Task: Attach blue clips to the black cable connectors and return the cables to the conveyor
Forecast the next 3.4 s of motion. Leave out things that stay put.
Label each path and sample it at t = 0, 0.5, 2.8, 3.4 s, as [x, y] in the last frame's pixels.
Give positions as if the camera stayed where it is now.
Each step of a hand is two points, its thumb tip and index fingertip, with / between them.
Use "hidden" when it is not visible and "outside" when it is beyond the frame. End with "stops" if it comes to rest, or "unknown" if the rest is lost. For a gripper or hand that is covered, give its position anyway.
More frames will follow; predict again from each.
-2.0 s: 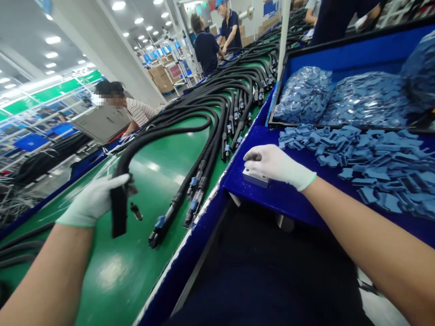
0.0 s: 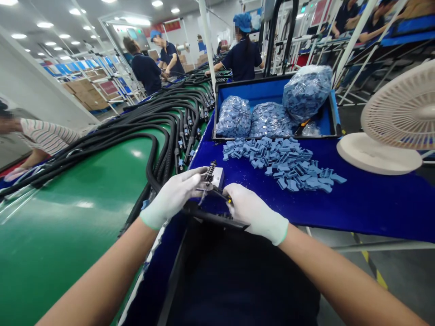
black corrugated hose with connector: [197, 212] [199, 205] hidden [181, 116]
yellow and black cutting pliers: [224, 197] [223, 189] [250, 189] [250, 189]
left hand: [207, 178]/[214, 173] [215, 173]/[216, 167] unknown
right hand: [229, 204]/[225, 200] [226, 196]/[226, 195] [254, 164]/[256, 164] [219, 171]/[217, 168]

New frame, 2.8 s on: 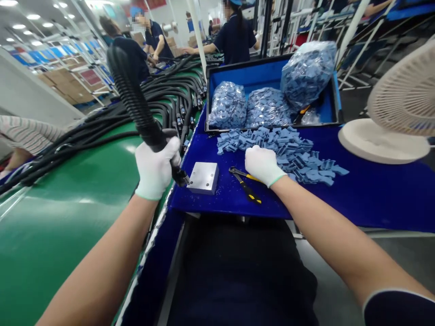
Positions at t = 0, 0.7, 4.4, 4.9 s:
right hand: [249, 157]/[251, 157] [210, 169]/[207, 166] [193, 170]/[188, 173] [192, 173]/[188, 174]

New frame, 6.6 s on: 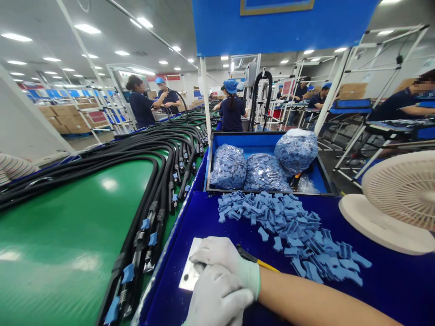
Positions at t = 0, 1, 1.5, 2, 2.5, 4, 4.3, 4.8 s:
left hand: [246, 294]/[250, 297] [244, 297]/[251, 297] [241, 295]/[251, 297] [239, 294]/[252, 297] stops

